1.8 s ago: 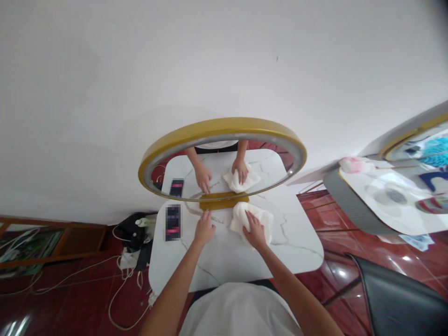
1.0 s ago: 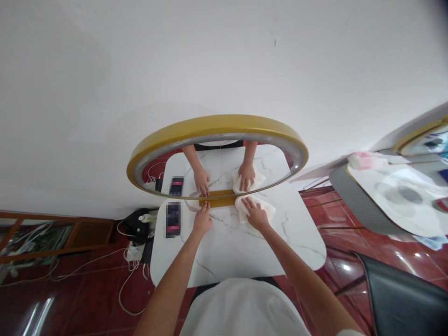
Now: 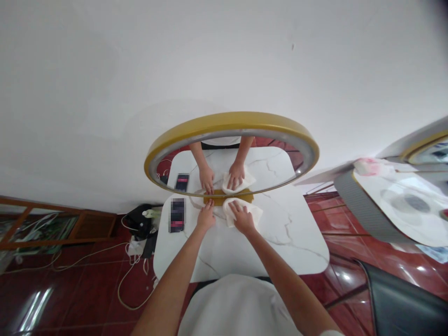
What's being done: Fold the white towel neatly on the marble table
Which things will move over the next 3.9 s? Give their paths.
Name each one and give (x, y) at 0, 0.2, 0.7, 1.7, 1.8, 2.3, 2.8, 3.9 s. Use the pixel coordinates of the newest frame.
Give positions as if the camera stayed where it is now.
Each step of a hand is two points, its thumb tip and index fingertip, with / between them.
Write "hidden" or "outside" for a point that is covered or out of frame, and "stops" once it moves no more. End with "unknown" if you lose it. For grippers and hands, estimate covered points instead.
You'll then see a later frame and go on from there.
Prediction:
white towel: (243, 214) (253, 213) (231, 213) (213, 217) (215, 222) (212, 221) (203, 216) (219, 228)
left hand: (211, 216)/(213, 201) (211, 216)/(214, 201) (211, 215)/(214, 200) (216, 215)/(215, 204) (220, 215)/(218, 204) (211, 211)/(217, 202) (207, 206)/(213, 199) (222, 222)/(220, 209)
right hand: (238, 219)/(230, 203) (248, 217)/(240, 201) (226, 218)/(218, 203) (213, 228)/(216, 207) (219, 222)/(218, 208) (233, 221)/(226, 204) (235, 222)/(227, 204) (234, 218)/(229, 203)

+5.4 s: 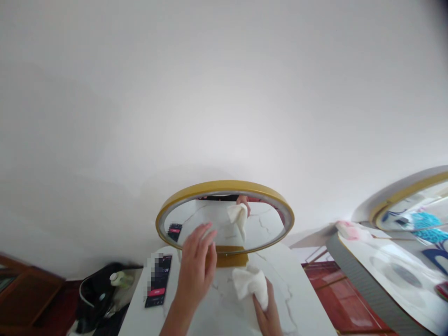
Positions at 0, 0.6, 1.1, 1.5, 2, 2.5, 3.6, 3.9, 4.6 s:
white towel: (251, 285) (266, 195) (246, 188) (262, 194) (252, 190) (272, 201) (289, 230) (290, 233) (272, 247)
left hand: (212, 249)/(217, 233) (200, 198)/(202, 182) (201, 196)/(203, 182) (199, 194)/(202, 181) (200, 194)/(201, 181) (242, 208)/(248, 187) (264, 206)/(271, 192) (266, 214)/(271, 199) (229, 258)/(228, 251)
right hand: (256, 294)/(260, 275) (243, 219)/(236, 201) (222, 217)/(220, 194) (240, 210)/(245, 191) (231, 213)/(229, 192) (256, 221)/(267, 197) (280, 238)/(289, 226) (280, 241)/(289, 229) (272, 253)/(278, 243)

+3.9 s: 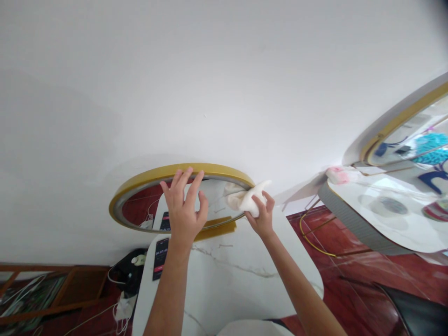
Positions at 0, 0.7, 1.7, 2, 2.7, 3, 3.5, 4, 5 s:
white towel: (254, 200) (246, 213) (227, 236) (213, 238) (180, 244) (167, 253) (149, 262) (154, 239) (115, 220)
left hand: (202, 196)/(203, 178) (214, 230)/(212, 224) (200, 235)/(201, 231) (165, 244)/(165, 237) (150, 243)/(154, 235) (150, 241)/(153, 234) (134, 237)/(139, 230) (127, 237)/(133, 227) (108, 240)/(111, 225)
right hand: (246, 210)/(251, 197) (246, 219)/(252, 209) (226, 230)/(231, 222) unknown

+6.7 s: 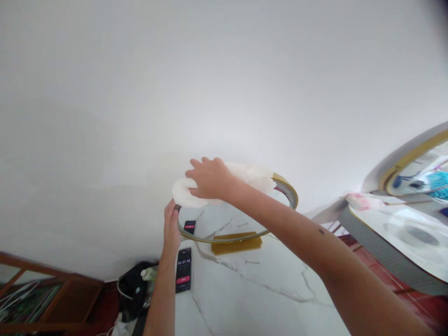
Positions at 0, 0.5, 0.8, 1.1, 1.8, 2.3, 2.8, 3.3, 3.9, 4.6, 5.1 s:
white towel: (223, 184) (281, 184) (266, 216) (245, 282) (248, 286) (246, 308) (245, 291) (252, 303) (251, 299) (259, 313) (251, 285)
left hand: (176, 210)/(176, 198) (178, 210)/(176, 198) (166, 214)/(171, 201) (197, 263)/(196, 259) (223, 282)/(224, 281) (214, 319)/(211, 305) (223, 299)/(225, 293) outside (217, 304)/(215, 305) outside/(246, 311) (242, 314)/(239, 284)
right hand: (191, 187)/(194, 179) (272, 170)/(271, 163) (265, 225)/(267, 209) (248, 275)/(244, 261) (281, 293)/(279, 290) (280, 293)/(273, 284) (275, 269)/(270, 266) (294, 326)/(289, 319) (290, 296)/(291, 301) outside/(257, 304) (256, 304)/(249, 278)

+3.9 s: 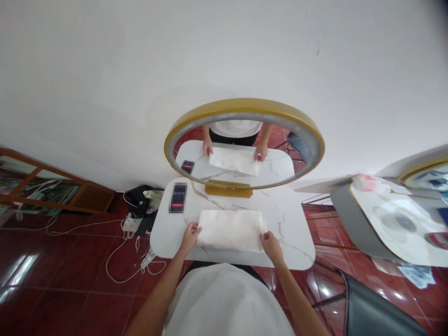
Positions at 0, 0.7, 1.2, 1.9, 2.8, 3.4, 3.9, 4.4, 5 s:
white towel: (230, 230) (234, 239) (233, 222) (222, 233) (197, 233) (252, 244) (276, 223) (289, 202) (286, 221)
left hand: (202, 227)/(200, 227) (220, 252)/(224, 236) (220, 237)/(223, 219) (205, 244)/(210, 232) (181, 242)/(187, 231) (235, 257)/(241, 238) unknown
right hand: (262, 235)/(262, 238) (235, 254)/(234, 234) (233, 234)/(233, 217) (223, 248)/(221, 229) (202, 248)/(199, 231) (256, 261)/(255, 243) (278, 230)/(280, 218) (284, 202)/(285, 192) (290, 226)/(291, 214)

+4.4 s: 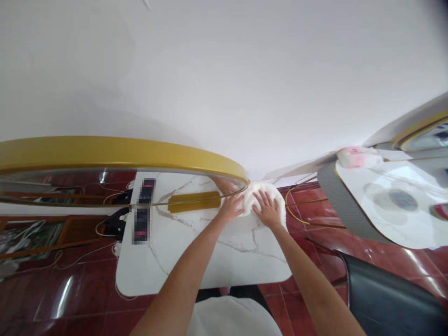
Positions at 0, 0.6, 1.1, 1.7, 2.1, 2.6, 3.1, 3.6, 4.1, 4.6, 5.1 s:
white towel: (260, 203) (257, 229) (235, 253) (192, 253) (189, 238) (189, 266) (180, 252) (158, 264) (165, 261) (219, 262) (247, 250)
left hand: (243, 211)/(244, 196) (246, 237)/(248, 219) (219, 261)/(224, 244) (175, 264)/(181, 250) (173, 249)/(179, 235) (170, 279)/(176, 263) (161, 269)/(168, 254) (138, 284)/(145, 268) (149, 280)/(154, 262) (199, 276)/(205, 257) (229, 263)/(234, 246)
right hand: (256, 206)/(255, 193) (263, 234)/(263, 219) (238, 261)/(240, 244) (199, 263)/(195, 246) (195, 246)/(192, 231) (196, 282)/(192, 262) (188, 262)/(183, 246) (161, 281)/(158, 259) (170, 280)/(164, 261) (226, 282)/(222, 262) (255, 264)/(251, 247)

